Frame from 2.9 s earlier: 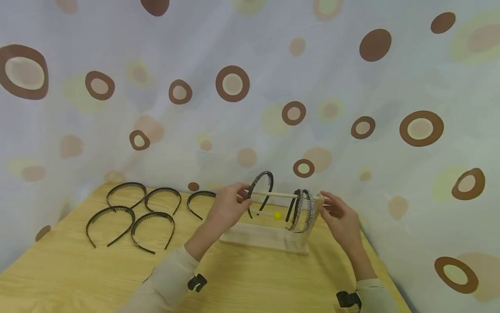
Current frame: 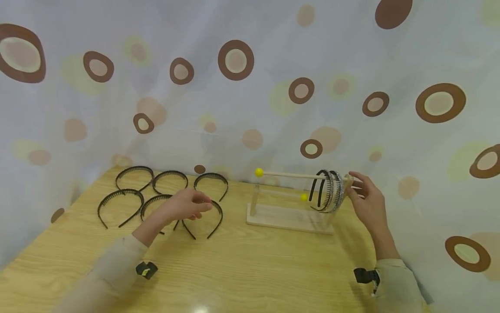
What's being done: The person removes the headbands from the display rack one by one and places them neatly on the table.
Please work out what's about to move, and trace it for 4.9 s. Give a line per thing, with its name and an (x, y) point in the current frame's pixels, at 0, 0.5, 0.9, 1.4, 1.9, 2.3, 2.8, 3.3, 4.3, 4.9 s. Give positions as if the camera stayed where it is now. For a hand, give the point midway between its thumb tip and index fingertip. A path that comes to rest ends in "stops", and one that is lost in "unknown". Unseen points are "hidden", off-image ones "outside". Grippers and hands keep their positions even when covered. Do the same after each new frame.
black headband with silver trim: (320, 190) (320, 190) (320, 190) (333, 189) (332, 187) (322, 172) (271, 156) (231, 144) (248, 189) (249, 191)
left hand: (220, 203) (297, 200) (322, 198) (334, 197) (334, 192) (320, 176) (271, 153) (232, 141) (241, 178) (253, 181)
right hand: (350, 178) (350, 178) (350, 178) (350, 179) (350, 179) (350, 180) (350, 180) (352, 180) (367, 180) (368, 180)

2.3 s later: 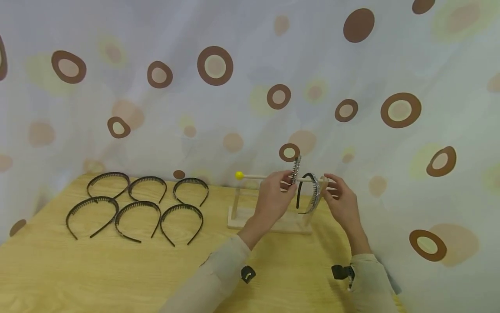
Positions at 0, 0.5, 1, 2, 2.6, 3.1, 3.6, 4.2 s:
black headband with silver trim: (296, 172) (252, 158) (213, 148) (228, 192) stops
black headband with silver trim: (309, 192) (309, 192) (309, 192) (309, 192) (309, 192) (309, 192) (309, 192) (340, 191)
left hand: (298, 178) (251, 156) (212, 144) (222, 181) (234, 184) (263, 203) (301, 206) (340, 195)
right hand: (325, 181) (326, 181) (328, 181) (341, 181) stops

